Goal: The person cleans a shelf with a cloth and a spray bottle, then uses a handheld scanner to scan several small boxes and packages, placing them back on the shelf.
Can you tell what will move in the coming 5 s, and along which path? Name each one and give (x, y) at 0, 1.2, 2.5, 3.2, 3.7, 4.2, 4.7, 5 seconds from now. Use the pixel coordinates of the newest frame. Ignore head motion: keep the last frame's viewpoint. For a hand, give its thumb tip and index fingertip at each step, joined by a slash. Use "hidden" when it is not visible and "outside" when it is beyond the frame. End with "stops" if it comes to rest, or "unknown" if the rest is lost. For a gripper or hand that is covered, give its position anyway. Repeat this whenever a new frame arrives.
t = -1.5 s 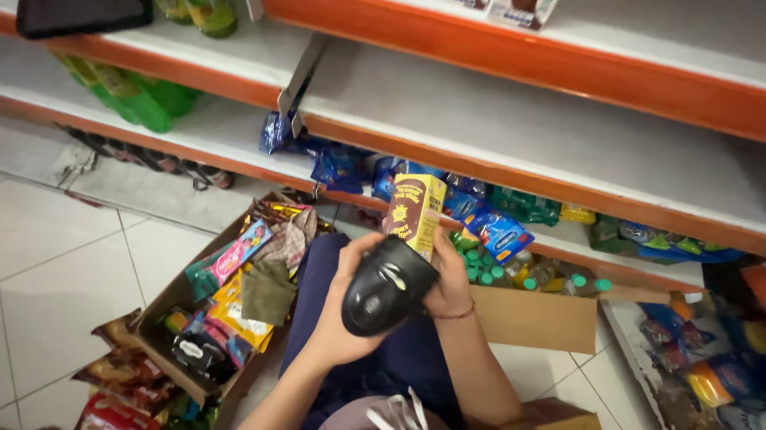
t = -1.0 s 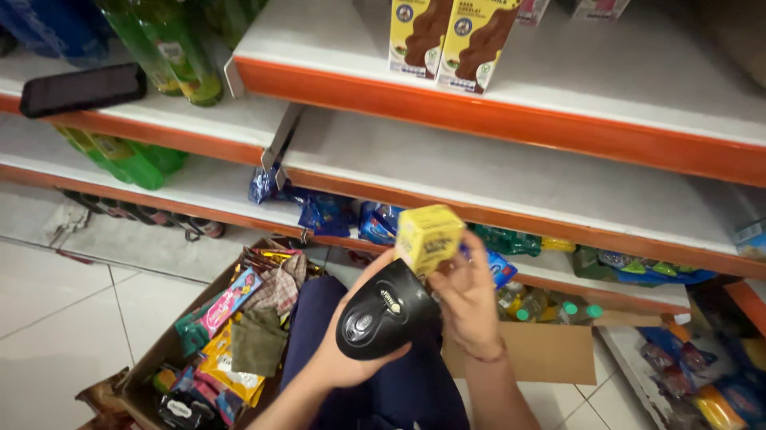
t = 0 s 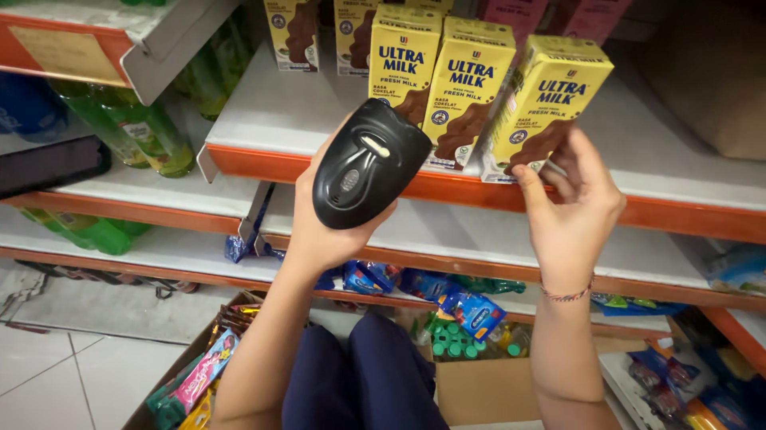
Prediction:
black handheld barcode scanner: (366, 165) (344, 170) outside outside outside (202, 420) (158, 425) (171, 419)
yellow chocolate Ultra Milk carton: (545, 110) (501, 105) hidden hidden hidden hidden hidden hidden
olive green cloth: (239, 410) (239, 410) (239, 410) (239, 410) (262, 394) (244, 398) (250, 408) (256, 408)
left hand: (395, 199)/(363, 120) (366, 202)/(339, 147) outside outside outside (219, 417)/(215, 412) (178, 418)/(185, 419) (190, 423)/(187, 423)
right hand: (518, 165)/(562, 121) (472, 170)/(513, 135) (280, 362)/(273, 343) (260, 354)/(251, 344) (275, 376)/(273, 372) (248, 391)/(250, 372) (245, 407)/(221, 386) (267, 394)/(249, 379)

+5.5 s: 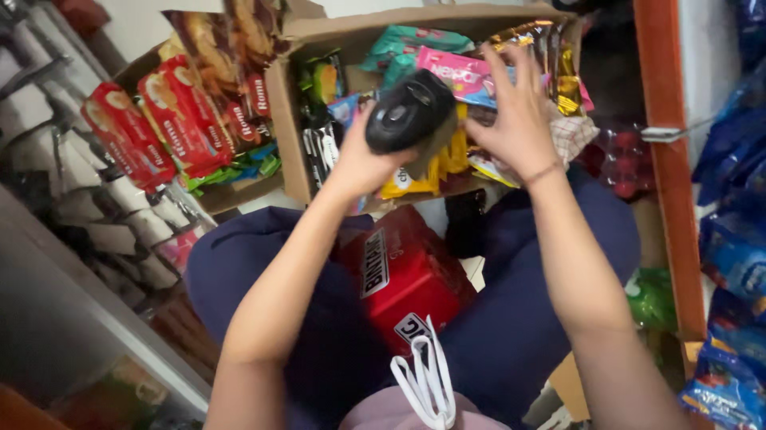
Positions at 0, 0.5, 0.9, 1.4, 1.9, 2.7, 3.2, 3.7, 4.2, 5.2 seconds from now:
black handheld barcode scanner: (409, 112) (391, 102) (391, 106) (401, 111) (470, 206) (469, 199) (431, 185) (412, 158) (418, 165) (420, 160)
olive green cloth: (438, 141) (367, 85) (371, 74) (374, 76) (381, 84) stops
red and white checkered cloth: (570, 134) (570, 134) (570, 134) (495, 158) (495, 146) (520, 107) (518, 110) (554, 122) stops
pink and blue Nextar box: (464, 78) (441, 90) (463, 121) (527, 115) stops
yellow Chocolatos packet: (409, 177) (409, 177) (409, 177) (409, 177) (409, 177) (398, 127) (377, 107) (362, 86) stops
yellow Chocolatos packet: hidden hidden hidden (459, 151) (459, 151) (459, 151) (444, 124) (421, 101) (408, 104) (379, 101)
left hand: (414, 158)/(403, 101) (387, 134)/(392, 97) (374, 140)/(372, 92) (382, 143)/(386, 90) (445, 220)/(452, 201) (434, 209)/(447, 188) (404, 206)/(410, 169) (388, 188)/(393, 159) (397, 197)/(393, 173) (395, 194)/(400, 167)
right hand: (466, 128)/(484, 60) (448, 145)/(452, 96) (443, 134)/(441, 104) (475, 149)/(528, 93) (493, 145)/(520, 122) (520, 139)/(545, 104) (521, 128)/(552, 90) (467, 139)/(469, 128) (418, 159)/(419, 148) (496, 179)/(513, 154)

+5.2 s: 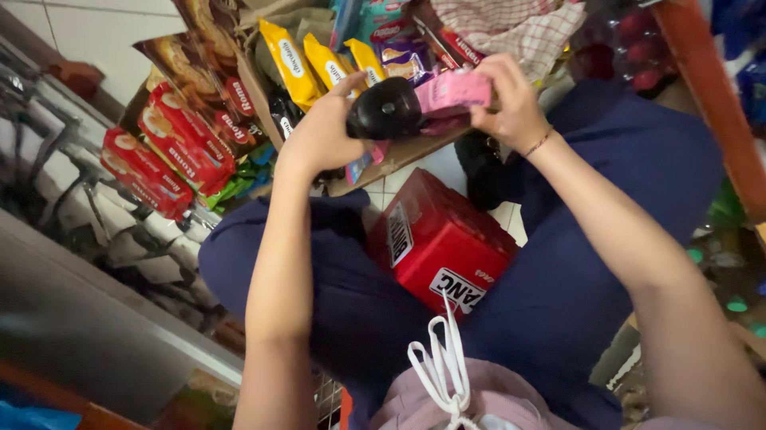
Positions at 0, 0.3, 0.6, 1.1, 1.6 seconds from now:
black handheld barcode scanner: (385, 110) (389, 122) (459, 227) (587, 372) (685, 405)
yellow Chocolatos packet: (328, 64) (352, 65) stops
pink Ultra Milk carton: (455, 92) (521, 82) (613, 171) (708, 262) (743, 265)
left hand: (370, 151)/(369, 124) (375, 162)/(367, 96) (475, 273)/(486, 238) (576, 397)/(575, 383) outside/(709, 364)
right hand: (468, 105)/(478, 73) (597, 75)/(587, 46) (677, 139)/(647, 117) outside outside

